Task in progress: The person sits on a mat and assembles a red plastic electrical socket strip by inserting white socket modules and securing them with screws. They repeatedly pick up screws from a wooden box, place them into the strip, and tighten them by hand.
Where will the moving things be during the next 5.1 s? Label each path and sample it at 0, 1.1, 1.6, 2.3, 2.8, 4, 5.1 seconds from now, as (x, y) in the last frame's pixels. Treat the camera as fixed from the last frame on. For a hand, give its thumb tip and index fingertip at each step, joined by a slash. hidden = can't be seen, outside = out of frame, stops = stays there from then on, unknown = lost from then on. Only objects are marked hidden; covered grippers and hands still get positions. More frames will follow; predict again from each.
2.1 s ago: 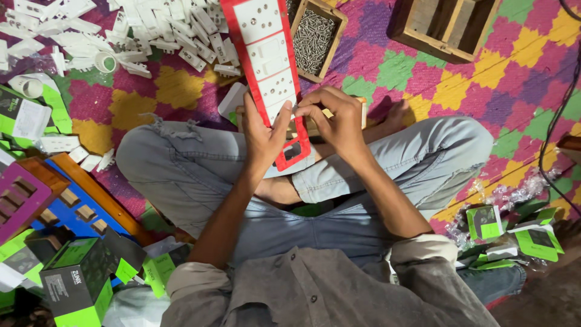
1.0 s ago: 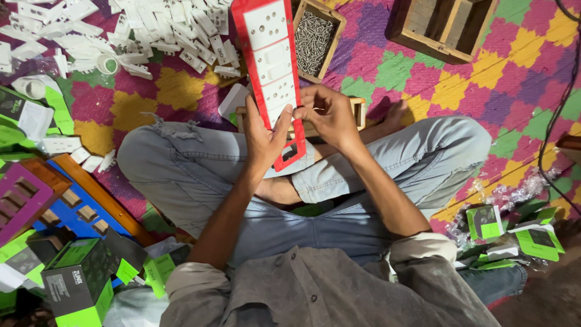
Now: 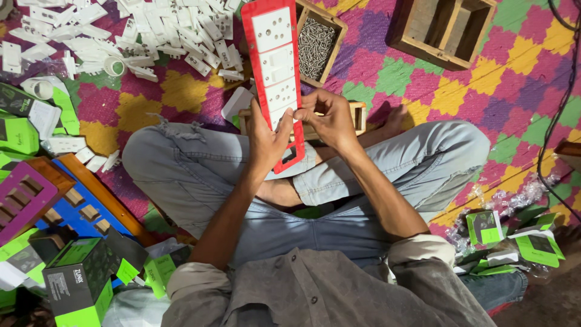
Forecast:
red socket strip: (275, 80) (258, 80) (286, 121) (194, 75) (239, 100) (277, 100) (286, 103)
small metal screw: hidden hidden hidden hidden hidden (319, 98) (300, 99)
left hand: (290, 112)/(275, 97) (270, 98)/(252, 77) (295, 165)/(306, 112) (182, 98)/(216, 70) (214, 96)/(252, 84) (251, 97)/(294, 102) (259, 106)/(294, 109)
right hand: (295, 113)/(300, 105) (294, 107)/(288, 99) (321, 117)/(304, 108) (309, 83)/(307, 76) (284, 25)/(283, 22) (322, 90)/(320, 83) (306, 105)/(305, 98)

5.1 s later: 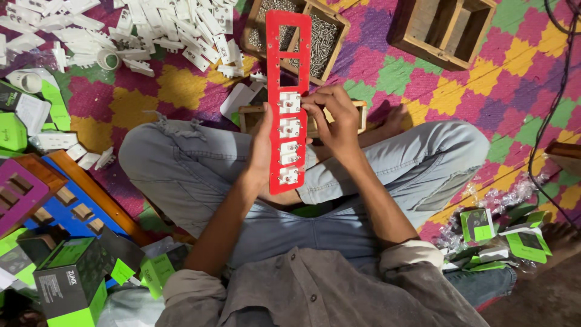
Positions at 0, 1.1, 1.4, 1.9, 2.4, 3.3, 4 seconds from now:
red socket strip: (288, 102) (276, 99) (275, 99) (275, 98) (275, 99) (285, 109) (329, 149)
left hand: (261, 104)/(296, 108) (247, 102)/(290, 102) (247, 103)/(290, 102) (246, 103)/(288, 100) (247, 102)/(290, 100) (257, 103)/(246, 88) (294, 139)/(284, 131)
right hand: (309, 105)/(308, 98) (295, 117)/(297, 100) (296, 118)/(299, 102) (294, 116)/(299, 99) (293, 116)/(299, 100) (321, 116)/(309, 92) (289, 48)/(290, 38)

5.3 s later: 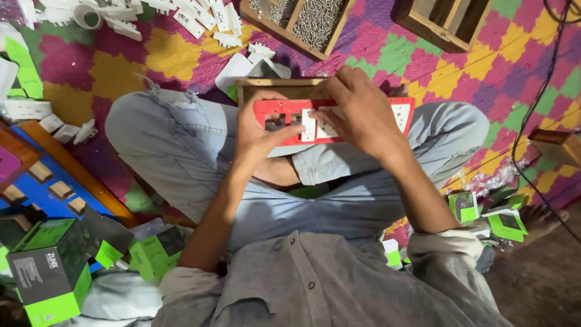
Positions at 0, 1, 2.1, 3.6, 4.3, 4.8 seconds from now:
right hand: (312, 119)/(319, 98) (318, 30)/(319, 26) (349, 68)/(357, 73) (335, 139)/(332, 130) (325, 117)/(325, 108) (328, 124)/(320, 109)

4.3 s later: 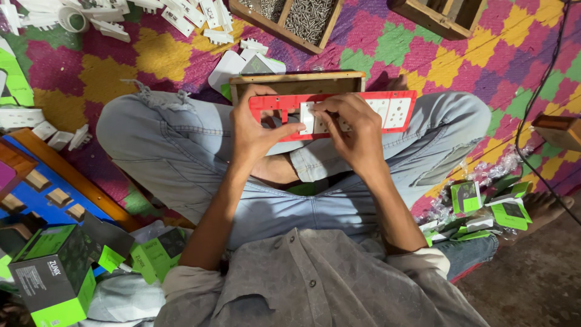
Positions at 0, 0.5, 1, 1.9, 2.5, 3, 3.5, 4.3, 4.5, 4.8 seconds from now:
left hand: (301, 124)/(276, 97) (302, 124)/(276, 99) (297, 125)/(273, 101) (297, 125)/(270, 98) (293, 117)/(267, 93) (293, 115)/(267, 91) (298, 124)/(270, 97) (301, 125)/(270, 102) stops
right hand: (319, 114)/(319, 105) (323, 121)/(314, 106) (318, 116)/(311, 109) (312, 103)/(306, 100) (309, 116)/(303, 100) (305, 122)/(308, 103) (314, 139)/(307, 107) (309, 122)/(310, 103) (313, 117)/(311, 107) (326, 89)/(323, 88)

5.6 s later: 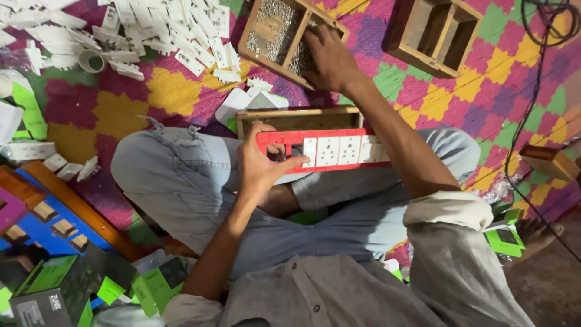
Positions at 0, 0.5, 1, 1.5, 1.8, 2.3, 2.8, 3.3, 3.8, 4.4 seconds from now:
right hand: (304, 77)/(305, 30) (318, 59)/(305, 42) (327, 41)/(317, 30) (338, 51)/(318, 31) (333, 34)/(326, 23) (340, 41)/(334, 35) (336, 39)/(330, 37) (341, 39)/(338, 37) (335, 40)/(333, 28) (335, 111)/(333, 106)

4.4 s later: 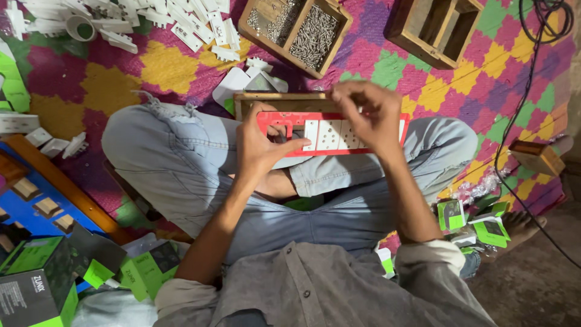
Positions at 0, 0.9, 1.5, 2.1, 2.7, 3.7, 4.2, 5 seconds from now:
right hand: (337, 93)/(335, 87) (318, 131)/(318, 121) (315, 156)/(316, 129) (317, 159)/(314, 125) (315, 161)/(315, 127) (319, 135)/(316, 123) (324, 132)/(317, 120) (322, 131)/(314, 120)

